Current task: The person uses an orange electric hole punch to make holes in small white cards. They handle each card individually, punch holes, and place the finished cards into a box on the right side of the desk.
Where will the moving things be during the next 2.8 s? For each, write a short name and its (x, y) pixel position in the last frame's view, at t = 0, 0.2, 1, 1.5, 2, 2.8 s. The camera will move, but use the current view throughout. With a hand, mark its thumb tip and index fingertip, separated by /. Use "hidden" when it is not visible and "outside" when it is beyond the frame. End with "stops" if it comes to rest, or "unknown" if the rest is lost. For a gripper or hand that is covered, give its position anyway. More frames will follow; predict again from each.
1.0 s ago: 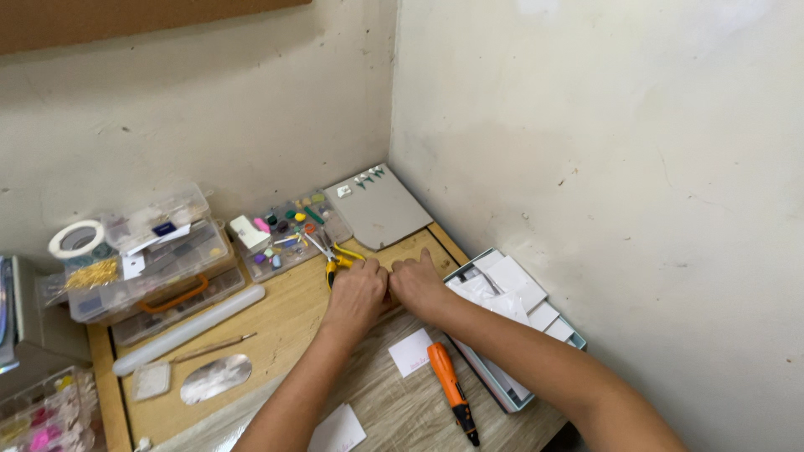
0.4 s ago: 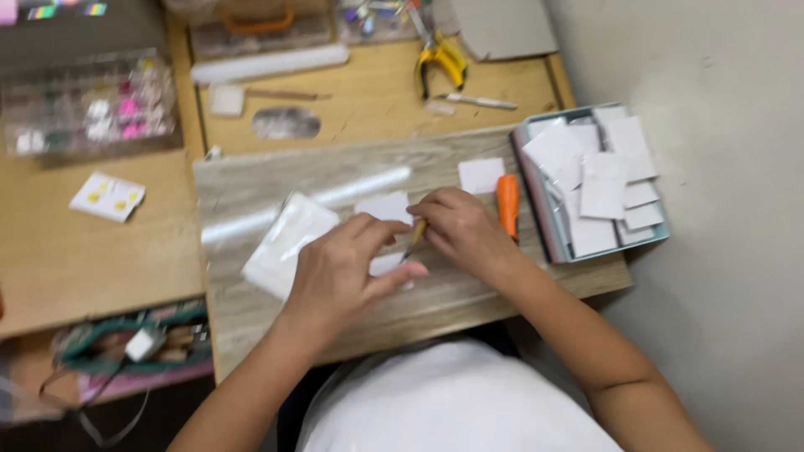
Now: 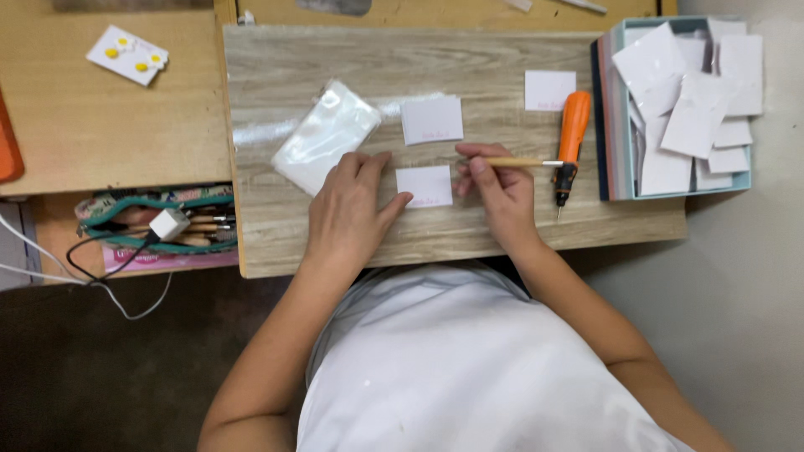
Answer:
wooden-handled needle tool: (507, 162) (499, 166) (491, 178) (492, 177) (486, 183) (476, 178)
left hand: (405, 196)/(386, 158) (410, 208)/(390, 160) (408, 209)/(391, 178) (412, 212)/(386, 176) (413, 202)/(399, 171) (404, 176)/(403, 180)
right hand: (477, 158)/(462, 148) (465, 165)/(453, 158) (449, 180)/(448, 172) (451, 178)/(451, 171) (442, 184)/(445, 173) (434, 178)/(442, 174)

